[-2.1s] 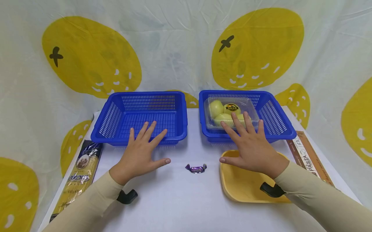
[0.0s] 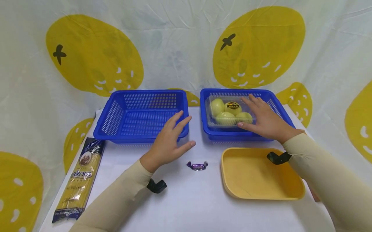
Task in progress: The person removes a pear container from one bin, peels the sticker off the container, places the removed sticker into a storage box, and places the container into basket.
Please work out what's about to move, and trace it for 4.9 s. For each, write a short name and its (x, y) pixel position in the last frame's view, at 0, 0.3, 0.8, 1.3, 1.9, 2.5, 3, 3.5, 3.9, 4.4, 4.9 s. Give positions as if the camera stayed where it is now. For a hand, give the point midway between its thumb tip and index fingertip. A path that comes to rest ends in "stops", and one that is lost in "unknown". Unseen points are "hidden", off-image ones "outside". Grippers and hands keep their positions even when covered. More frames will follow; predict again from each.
left hand: (196, 130) (203, 128) (210, 127) (217, 126) (217, 128) (215, 126) stops
right hand: (244, 111) (250, 106) (256, 102) (257, 99) (259, 96) (257, 98) (253, 102) (253, 101) (253, 98) (254, 98) (258, 95)

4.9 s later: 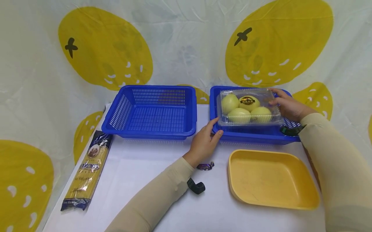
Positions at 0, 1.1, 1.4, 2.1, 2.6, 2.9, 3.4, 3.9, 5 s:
clear plastic container of pears: (249, 107) (252, 107) (245, 113) (217, 126) (188, 136) (171, 143) (149, 159) (141, 173) (143, 177)
black and gold sticker: (248, 101) (253, 97) (245, 104) (218, 117) (189, 126) (173, 132) (150, 149) (143, 163) (145, 168)
left hand: (224, 124) (221, 116) (214, 118) (180, 137) (148, 155) (132, 163) (107, 176) (105, 187) (116, 182)
right hand: (272, 95) (280, 94) (275, 99) (251, 113) (223, 120) (208, 125) (185, 139) (177, 155) (176, 163)

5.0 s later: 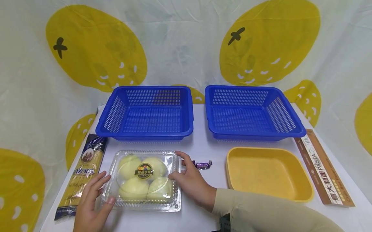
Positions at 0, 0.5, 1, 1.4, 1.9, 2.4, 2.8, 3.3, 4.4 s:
right hand: (175, 164) (174, 162) (176, 160) (165, 169) (163, 178) (161, 178) (160, 177) (159, 177) (150, 179)

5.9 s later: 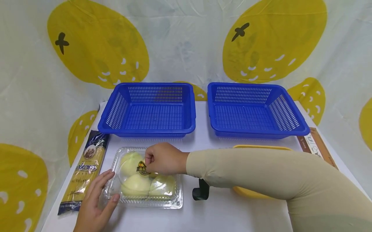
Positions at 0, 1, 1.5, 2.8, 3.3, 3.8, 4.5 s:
black and gold sticker: (143, 168) (141, 165) (160, 162) (236, 156) (259, 168) (260, 173) (263, 173)
right hand: (151, 170) (150, 164) (172, 160) (249, 156) (272, 168) (271, 174) (270, 172)

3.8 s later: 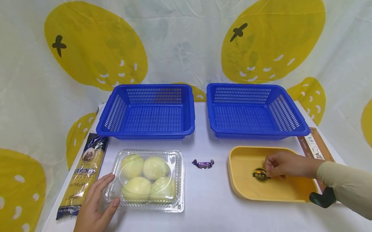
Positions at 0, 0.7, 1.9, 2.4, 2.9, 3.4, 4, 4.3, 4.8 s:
left hand: (120, 187) (120, 186) (103, 165) (98, 147) (95, 134) (101, 129) (107, 127) stops
right hand: (272, 175) (270, 173) (243, 157) (231, 156) (210, 161) (190, 161) (179, 163) (178, 163) (176, 164)

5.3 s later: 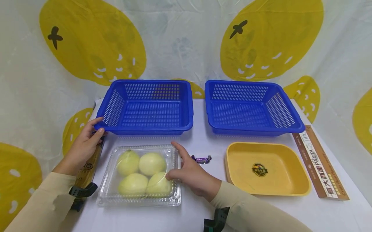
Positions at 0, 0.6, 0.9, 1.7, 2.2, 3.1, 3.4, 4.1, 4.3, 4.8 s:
clear plastic container of pears: (141, 175) (140, 179) (139, 182) (142, 170) (145, 150) (145, 102) (147, 100) (143, 102) (141, 101) (138, 101)
right hand: (172, 159) (173, 161) (172, 164) (179, 151) (182, 130) (178, 86) (176, 84) (166, 85) stops

